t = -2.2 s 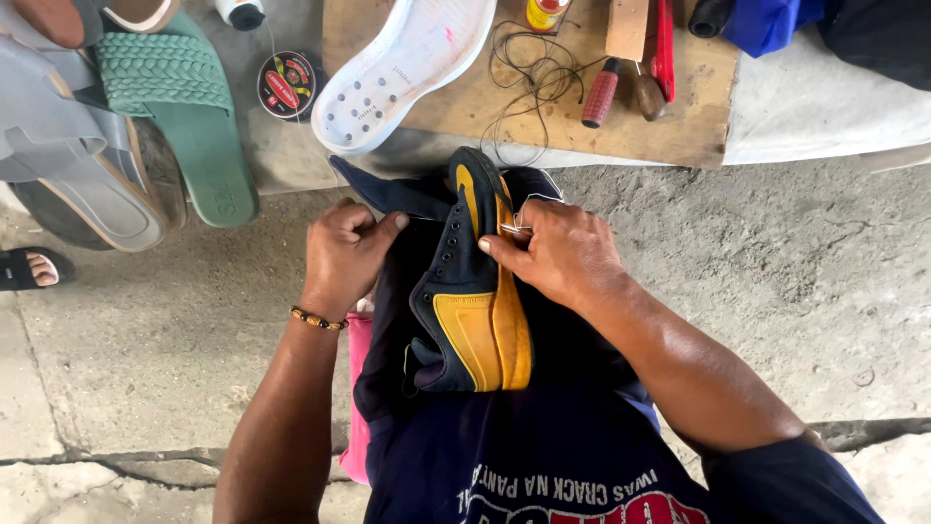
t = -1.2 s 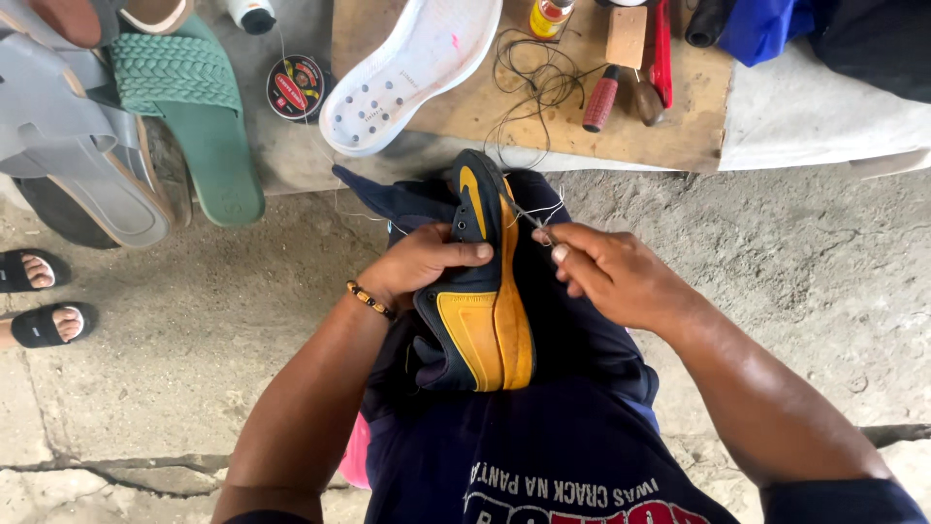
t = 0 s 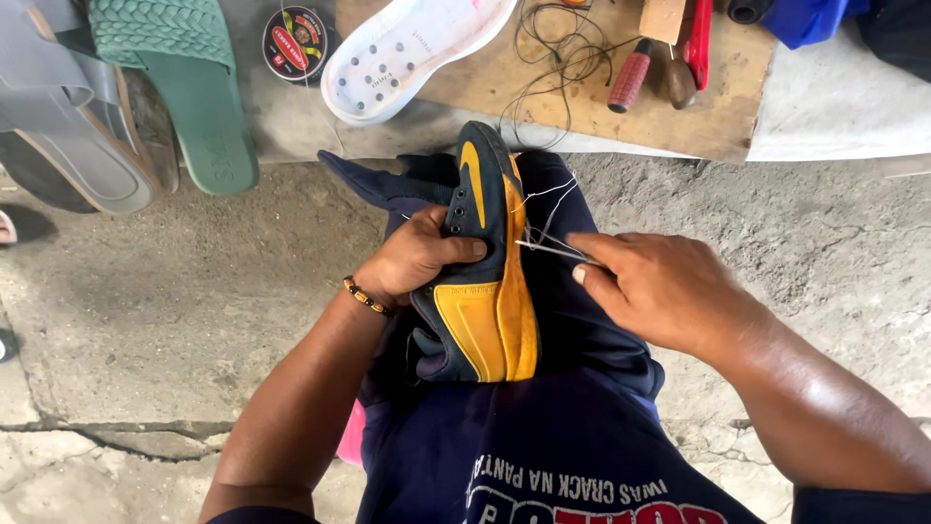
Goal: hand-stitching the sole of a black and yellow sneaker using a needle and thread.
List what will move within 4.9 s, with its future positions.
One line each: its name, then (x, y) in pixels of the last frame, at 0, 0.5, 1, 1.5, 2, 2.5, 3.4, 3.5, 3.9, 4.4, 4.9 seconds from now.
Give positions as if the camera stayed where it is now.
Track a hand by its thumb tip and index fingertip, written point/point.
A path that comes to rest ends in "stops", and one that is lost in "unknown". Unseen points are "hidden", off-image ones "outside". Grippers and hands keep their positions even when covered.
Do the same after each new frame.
wooden-handled stitching awl: (576, 256) (599, 250) (561, 246) (553, 238) (550, 237) (535, 226) (523, 218) (529, 222) stops
left hand: (489, 257)/(489, 236) (439, 221)/(423, 204) (456, 232)/(441, 243) (487, 262)/(491, 241) (483, 258)/(486, 235) (488, 259)/(491, 236) (482, 253)/(486, 233) (444, 216)/(456, 210) (450, 232)/(458, 213) (449, 219)/(450, 202) (392, 216)/(403, 205)
right hand: (587, 270)/(571, 239) (597, 266)/(588, 235) (571, 269)/(546, 231) (570, 260)/(544, 228) (573, 258)/(543, 224) (581, 254)/(536, 227) (566, 234)/(517, 214) (571, 239)/(532, 219) (568, 236)/(531, 214) (566, 235)/(538, 212) (553, 232)/(540, 221)

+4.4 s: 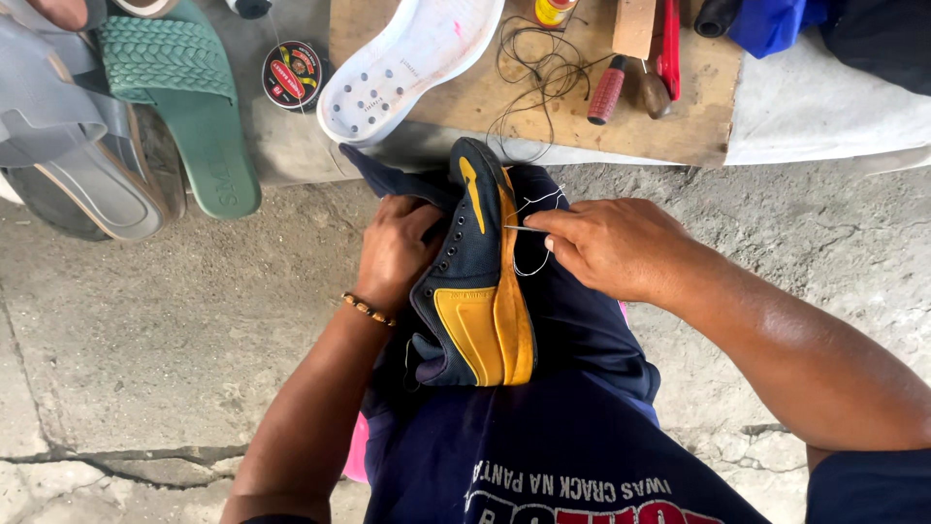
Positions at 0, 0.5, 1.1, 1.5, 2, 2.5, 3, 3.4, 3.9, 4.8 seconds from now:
black and yellow sneaker: (476, 275) (474, 275) (477, 275) (476, 276) (472, 277) (471, 276) (472, 274) (484, 287) (492, 330) (490, 294)
wooden-handled stitching awl: (529, 230) (526, 228) (521, 227) (551, 219) (529, 234) (530, 227) (535, 229) (619, 264) (632, 245) (656, 208)
white thread: (540, 201) (538, 201) (535, 202) (537, 206) (535, 206) (534, 212) (536, 213) (548, 213) (573, 189) (569, 195)
left hand: (445, 233)/(445, 217) (389, 231)/(399, 220) (466, 245)/(478, 233) (460, 236)/(463, 227) (409, 225)/(399, 239) (405, 228)/(394, 237) (407, 216)/(396, 226) (504, 230)/(508, 206) (573, 217)/(583, 208) (541, 231)/(549, 192)
right hand: (555, 243)/(528, 222) (543, 240)/(530, 231) (516, 237)/(548, 234) (513, 240)/(571, 236) (540, 243)/(529, 260) (546, 231)/(532, 222) (552, 234)/(544, 228) (613, 247)/(573, 241) (539, 222)/(537, 221) (611, 197)/(592, 185)

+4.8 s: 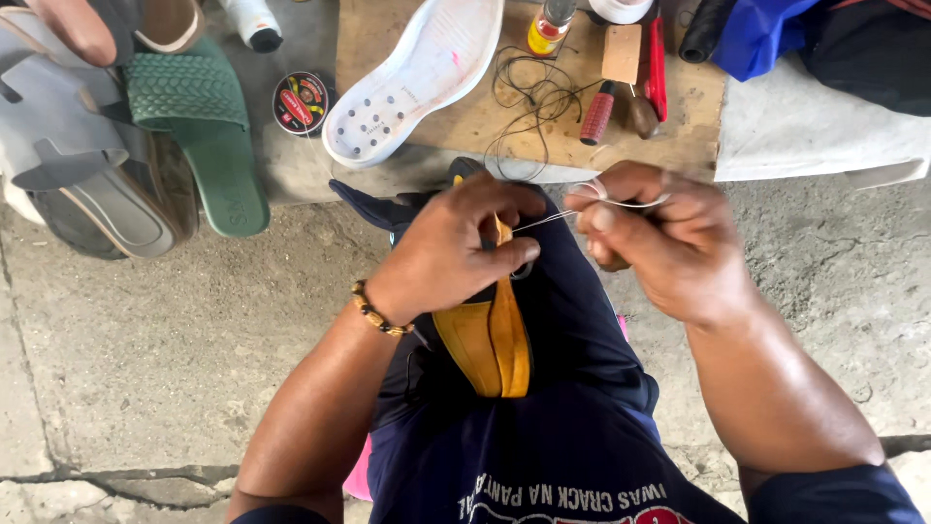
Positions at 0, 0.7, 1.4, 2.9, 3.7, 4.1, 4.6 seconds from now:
black and yellow sneaker: (487, 309) (474, 289) (471, 292) (474, 289) (480, 297) (478, 305) (478, 305)
wooden-handled stitching awl: (640, 226) (664, 200) (544, 242) (525, 240) (623, 228) (631, 233) (655, 232)
white thread: (560, 214) (556, 209) (516, 243) (512, 246) (554, 234) (549, 235) (531, 200)
left hand: (535, 248)/(542, 211) (422, 220)/(421, 213) (438, 259)/(441, 244) (383, 218)/(383, 227) (464, 299)/(449, 264) (555, 256)/(571, 205) (458, 186)/(463, 187)
right hand: (598, 216)/(580, 204) (634, 174)/(618, 167) (524, 255)/(522, 264) (493, 261)/(526, 257) (601, 219)/(599, 229) (571, 240)/(563, 245) (595, 215)/(591, 217)

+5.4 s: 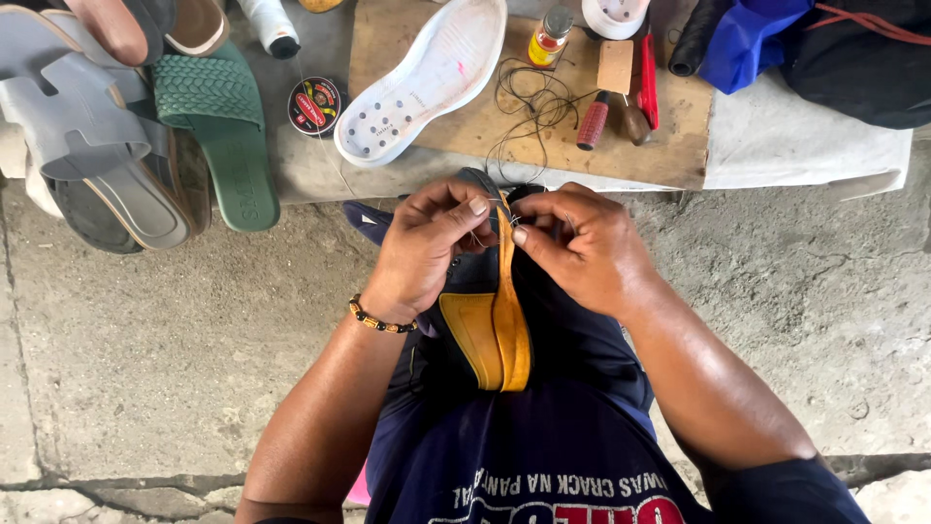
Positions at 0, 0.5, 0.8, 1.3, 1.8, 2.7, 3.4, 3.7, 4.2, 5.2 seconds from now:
wooden-handled stitching awl: (560, 233) (568, 238) (626, 242) (587, 269) (587, 270) (604, 157) (586, 118) (579, 103) (566, 75) (566, 75)
white thread: (508, 217) (500, 220) (524, 222) (543, 205) (537, 228) (521, 204) (527, 197) (532, 182) (506, 176) (458, 167)
small glass bottle with yellow label: (547, 42) (547, 42) (547, 42) (547, 42) (547, 42) (547, 42) (548, 33) (537, 78) (543, 217) (523, 204)
metal bottle cap: (557, 22) (557, 22) (557, 22) (557, 22) (557, 22) (557, 22) (555, 17) (539, 61) (535, 200) (501, 187)
left hand: (484, 200)/(487, 201) (455, 177)/(462, 180) (442, 176)/(447, 178) (557, 265)/(555, 235) (508, 241)/(513, 242) (448, 176)/(463, 146) (480, 163)/(494, 144) (494, 131)/(487, 119) (558, 210)/(505, 203) (507, 188)/(485, 207)
right hand: (518, 229)/(518, 211) (525, 238)/(520, 236) (572, 248)/(569, 246) (551, 228)/(540, 221) (570, 219)/(558, 206) (599, 100)/(581, 123) (532, 64)/(559, 6) (520, 86)/(537, 50) (518, 258)/(512, 223) (510, 233)/(505, 178)

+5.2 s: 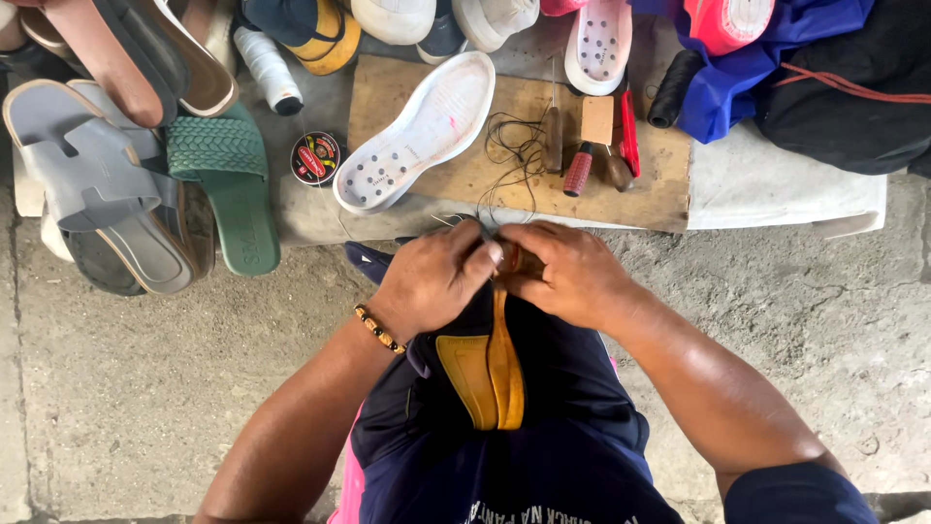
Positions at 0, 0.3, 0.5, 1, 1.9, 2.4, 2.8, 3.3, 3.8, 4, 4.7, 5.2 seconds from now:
white thread: (451, 221) (491, 259) (490, 260) (516, 256) (512, 251) (493, 271) (505, 258) (521, 254) (505, 248) (503, 248) (498, 257) (492, 255)
small glass bottle with yellow label: (512, 258) (523, 235) (537, 227) (557, 135) (516, 87) (518, 89) (518, 89) (518, 89) (516, 142) (509, 189) (524, 227) (525, 235)
metal bottle cap: (490, 245) (484, 243) (479, 242) (468, 240) (467, 237) (480, 236) (480, 235) (483, 236) (461, 192) (474, 186) (491, 218) (499, 208)
left hand: (497, 242)/(478, 257) (440, 199)/(462, 240) (454, 228)/(477, 242) (474, 264)/(473, 229) (478, 260)/(477, 223) (487, 249)/(488, 219) (487, 249)/(483, 219) (488, 255)/(482, 231) (469, 207)/(459, 185) (479, 203)/(476, 172) (485, 227)/(497, 204) (495, 233)/(500, 181)
right hand: (502, 281)/(496, 230) (526, 249)/(525, 212) (509, 251)/(522, 196) (543, 155)/(554, 113) (537, 109)/(539, 47) (510, 266)/(482, 236) (544, 277)/(514, 222) (553, 123)/(595, 53) (508, 157)/(529, 55) (510, 213)/(507, 119) (506, 249)/(501, 156) (525, 244)/(508, 150)

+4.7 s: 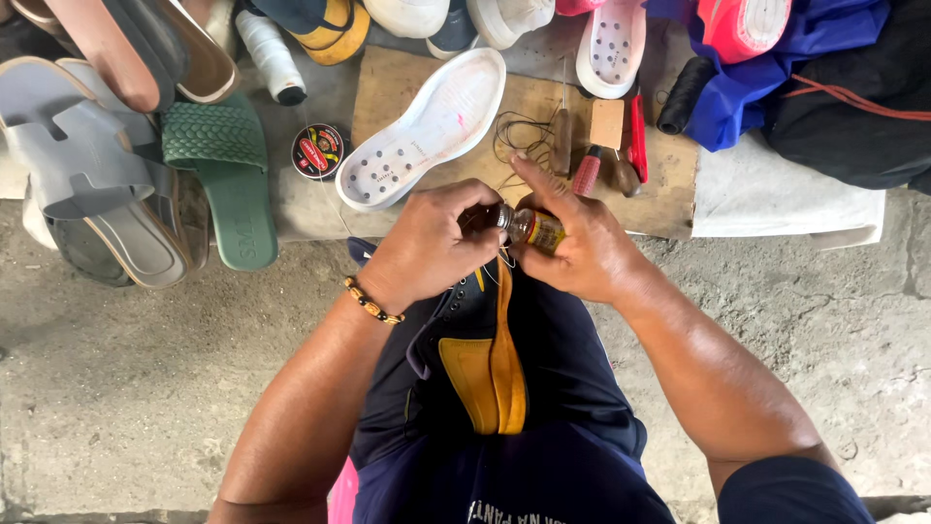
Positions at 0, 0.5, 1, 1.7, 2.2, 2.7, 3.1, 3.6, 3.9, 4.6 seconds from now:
small glass bottle with yellow label: (535, 229) (535, 237) (540, 95) stops
metal bottle cap: (502, 218) (512, 208) (551, 79) stops
left hand: (492, 227)/(505, 204) (504, 234)/(511, 181) (468, 227)/(466, 170) (505, 247)/(517, 180) (453, 233)/(464, 179) (503, 252)/(524, 190) (462, 230)/(477, 170) (449, 216)/(456, 159) (463, 221)/(480, 187) (481, 217)/(507, 178)
right hand: (512, 250)/(513, 155) (533, 245)/(520, 149) (526, 98)/(578, 9) (511, 268)/(522, 239) (561, 263)/(561, 261) (518, 275)/(509, 248) (542, 270)/(545, 263) (586, 251)/(582, 248) (635, 233)/(653, 206) (540, 256)/(536, 250)

